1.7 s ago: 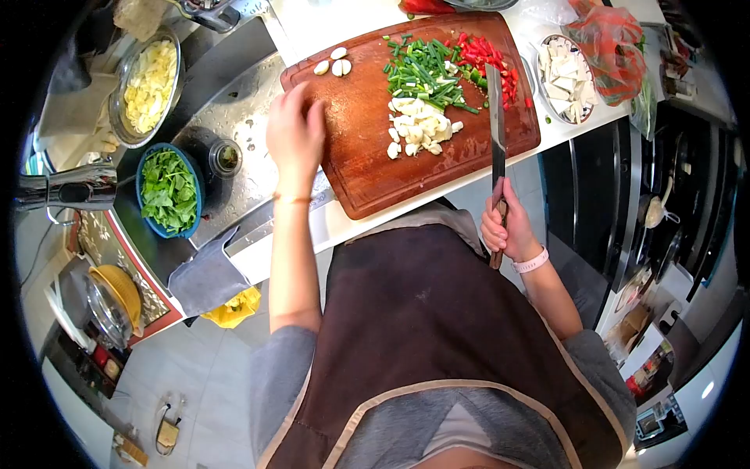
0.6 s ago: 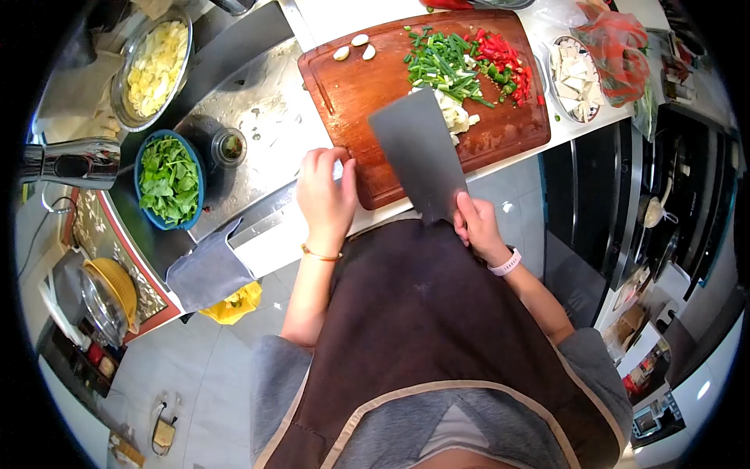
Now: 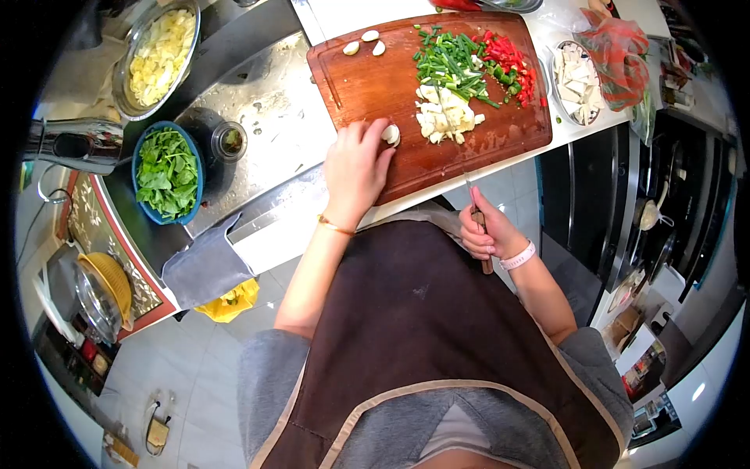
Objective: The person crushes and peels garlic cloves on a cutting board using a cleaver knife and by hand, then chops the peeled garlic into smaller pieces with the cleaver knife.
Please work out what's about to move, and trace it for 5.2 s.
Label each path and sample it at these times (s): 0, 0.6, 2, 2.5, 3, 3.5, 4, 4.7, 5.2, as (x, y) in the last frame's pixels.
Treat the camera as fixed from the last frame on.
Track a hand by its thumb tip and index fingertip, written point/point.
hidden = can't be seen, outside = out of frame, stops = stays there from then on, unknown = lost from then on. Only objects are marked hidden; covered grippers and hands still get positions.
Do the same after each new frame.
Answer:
cleaver with wooden handle: (457, 152) (470, 130) (487, 134) (403, 165) (451, 152) (486, 142) (401, 171) (438, 150) (454, 140)
garlic clove: (391, 135) (377, 123) (412, 102) stops
garlic clove: (379, 48) (379, 48) (379, 48) (379, 48) (379, 48) (411, 151) (398, 147) (385, 144) (391, 145)
left hand: (389, 149)/(383, 128) (366, 114)/(369, 109) (384, 53)/(379, 45) (334, 148)/(329, 134) (384, 151)/(383, 132) (407, 151)/(409, 141) (316, 150)/(314, 145) (380, 147)/(379, 149) (385, 149)/(381, 143)
right hand: (476, 185)/(485, 230) (492, 176)/(497, 219) (508, 177)/(503, 215) (457, 198)/(457, 223) (472, 199)/(490, 243) (493, 192)/(504, 233) (449, 201)/(452, 224) (472, 194)/(482, 236) (482, 186)/(490, 227)

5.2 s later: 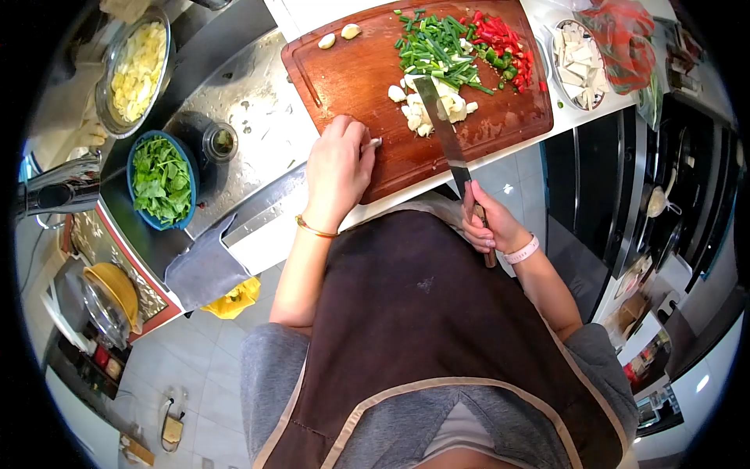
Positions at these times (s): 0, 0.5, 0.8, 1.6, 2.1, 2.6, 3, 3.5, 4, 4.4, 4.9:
cleaver with wooden handle: (444, 131) (449, 125) (449, 125) (449, 124) (448, 124) (449, 124) (448, 124) (446, 122) (447, 124) (464, 90) (477, 84)
garlic clove: (375, 142) (376, 130) (374, 125) hidden hidden hidden hidden (368, 135) (368, 124) (379, 127) (379, 127)
left hand: (368, 146)/(363, 141) (371, 138)/(366, 130) (372, 133)/(367, 129) (375, 130)/(373, 125) (375, 129)/(373, 124) (373, 134)/(372, 129) (378, 137)/(375, 129) (355, 137)/(359, 129) (358, 124)/(355, 119) (377, 140)/(367, 129) (255, 163)/(244, 141)
right hand: (476, 180)/(485, 224) (480, 176)/(487, 221) (480, 178)/(487, 220) (480, 176)/(487, 220) (481, 176)/(487, 219) (480, 176)/(486, 218) (479, 175)/(485, 217) (479, 175)/(485, 218) (480, 177)/(488, 220) (451, 185)/(463, 187) (459, 167)/(467, 172)

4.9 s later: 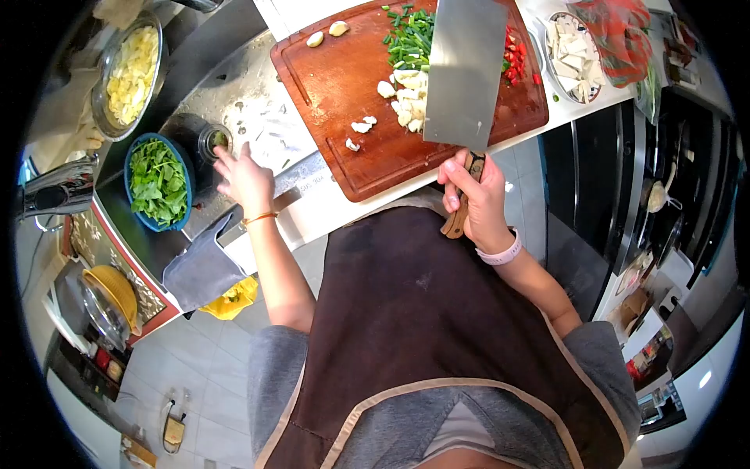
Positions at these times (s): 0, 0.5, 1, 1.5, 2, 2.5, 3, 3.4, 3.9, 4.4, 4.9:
cleaver with wooden handle: (465, 76) (467, 83) (466, 96) (369, 161) (449, 138) (469, 137) (502, 122) (491, 119) (509, 53) (488, 20) (464, 27)
garlic clove: (363, 125) (391, 114) hidden hidden hidden hidden hidden hidden hidden hidden hidden
garlic clove: (315, 39) (315, 39) hidden hidden hidden (407, 106) (399, 138) (399, 143) (403, 213) (372, 297) hidden
left hand: (247, 163)/(237, 141) (386, 127)/(392, 106) (341, 87)/(336, 81) (239, 167)/(235, 152) (381, 137)/(373, 112) (405, 114)/(407, 97) (396, 149)/(391, 118) (395, 155)/(389, 135) (395, 235)/(405, 240) (365, 299)/(368, 320) (436, 157)/(442, 128)
right hand: (449, 161)/(458, 166) (456, 166)/(463, 171) (483, 171)/(476, 189) (418, 181)/(430, 212) (452, 208)/(477, 236) (471, 217)/(498, 244) (490, 195)/(510, 228) (487, 190)/(503, 224) (450, 208)/(482, 174) (406, 280)/(437, 246) (443, 134)/(458, 134)

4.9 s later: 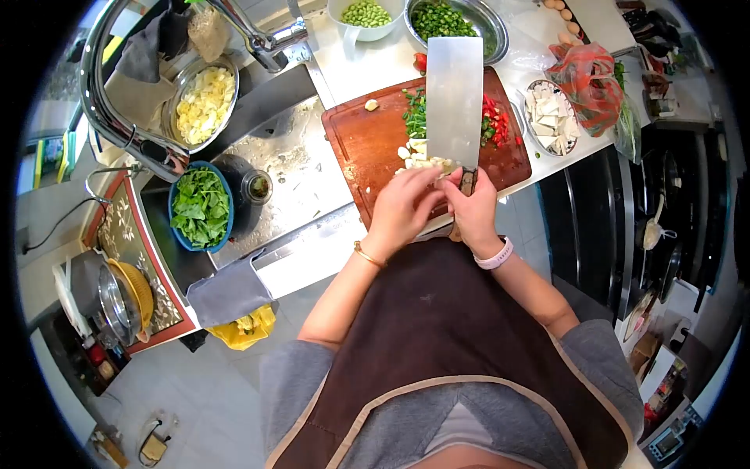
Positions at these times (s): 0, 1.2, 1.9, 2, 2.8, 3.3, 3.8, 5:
cleaver with wooden handle: (454, 106) (481, 166) (490, 175) (494, 175) (496, 170) (490, 169) (489, 169) (476, 161)
left hand: (436, 193)/(439, 172) (386, 164)/(387, 151) (330, 158)/(331, 159) (274, 185)/(275, 189) (339, 160)/(342, 143) (411, 170)/(412, 162) (410, 170)/(411, 157) (308, 194)/(306, 165)
right hand: (442, 180)/(452, 180) (490, 217)/(484, 233) (490, 221)/(484, 237) (491, 221)/(486, 236) (493, 215)/(487, 230) (487, 214)/(481, 226) (487, 214)/(482, 225) (480, 210)/(475, 220)

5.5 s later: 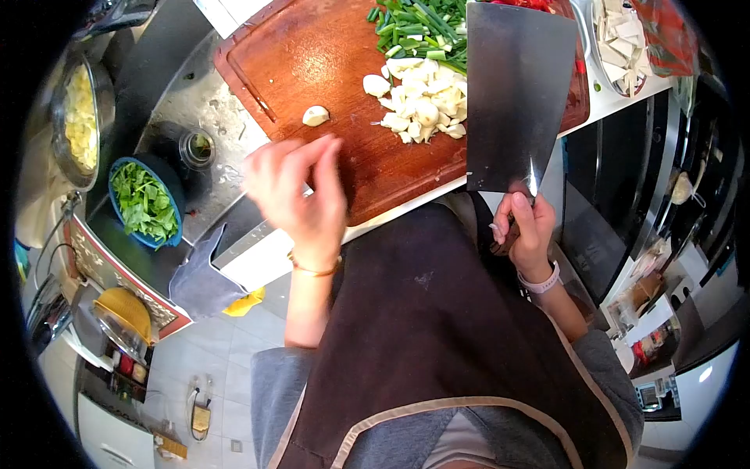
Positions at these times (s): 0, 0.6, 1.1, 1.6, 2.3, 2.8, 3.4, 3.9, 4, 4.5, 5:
cleaver with wooden handle: (517, 100) (491, 109) (415, 137) (403, 191) (447, 147) (427, 170) (474, 126) (479, 81) (461, 83) (366, 152) (355, 171)
garlic clove: (315, 115) (315, 115) (315, 115) (315, 115) (315, 115) (315, 115) (338, 198) (336, 245) (349, 225) (353, 154) (351, 149)
left hand: (334, 144)/(328, 145) (322, 168)/(308, 166) (226, 181)/(200, 153) (278, 206)/(253, 195) (319, 177)/(312, 164) (282, 183)/(276, 172) (334, 205)/(314, 202) (352, 262)/(309, 264) (362, 256)/(324, 219) (339, 180)/(331, 166) (336, 182)/(342, 170)
right hand: (517, 193)/(504, 204) (507, 209)/(494, 212) (464, 216)/(457, 242) (441, 244)/(435, 266) (464, 221)/(464, 280) (450, 212)/(460, 262) (497, 197)/(480, 245) (470, 226)/(471, 219) (469, 227)/(470, 214) (448, 227)/(465, 224) (439, 222)/(459, 221)

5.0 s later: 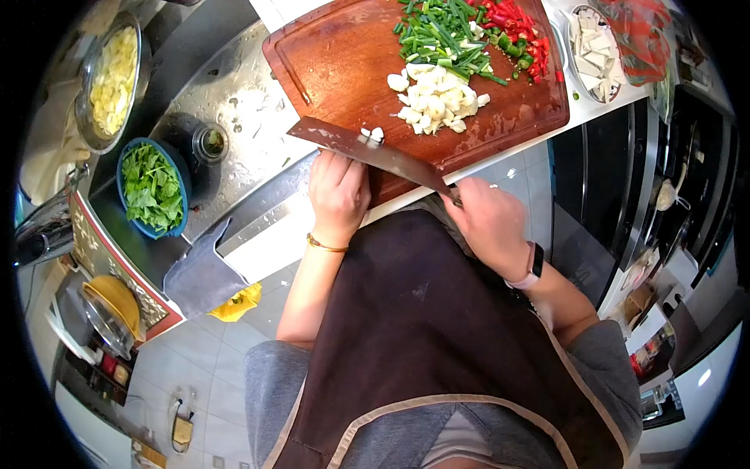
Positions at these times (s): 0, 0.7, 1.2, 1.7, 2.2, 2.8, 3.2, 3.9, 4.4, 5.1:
cleaver with wooden handle: (375, 152) (426, 85) (477, 91) (504, 97) (410, 132) (352, 130) (422, 81) (497, 143) (500, 155) (464, 100)
garlic clove: (371, 136) (362, 131) (355, 126) (369, 119) (370, 131) (373, 127) hidden hidden hidden hidden
pile of crushed garlic: (437, 97) (437, 97) (437, 97) (437, 97) (437, 97) (437, 97) (437, 97) (488, 82) (420, 101) (422, 138)
left hand: (357, 163)/(364, 150) (306, 139)/(309, 126) (354, 140)/(352, 117) (368, 128)/(361, 110) (366, 144)/(367, 136) (368, 150)/(366, 141) (379, 121)/(379, 111) (460, 118)/(449, 76) (391, 150)/(355, 109) (371, 127)/(366, 106)
right hand: (446, 199)/(463, 196) (476, 169)/(481, 166) (500, 179)/(497, 180) (517, 177)/(513, 177) (472, 198)/(482, 194) (423, 178)/(440, 176) (481, 166)/(490, 169) (524, 208)/(531, 212) (528, 210)/(536, 208) (521, 176)/(527, 178)

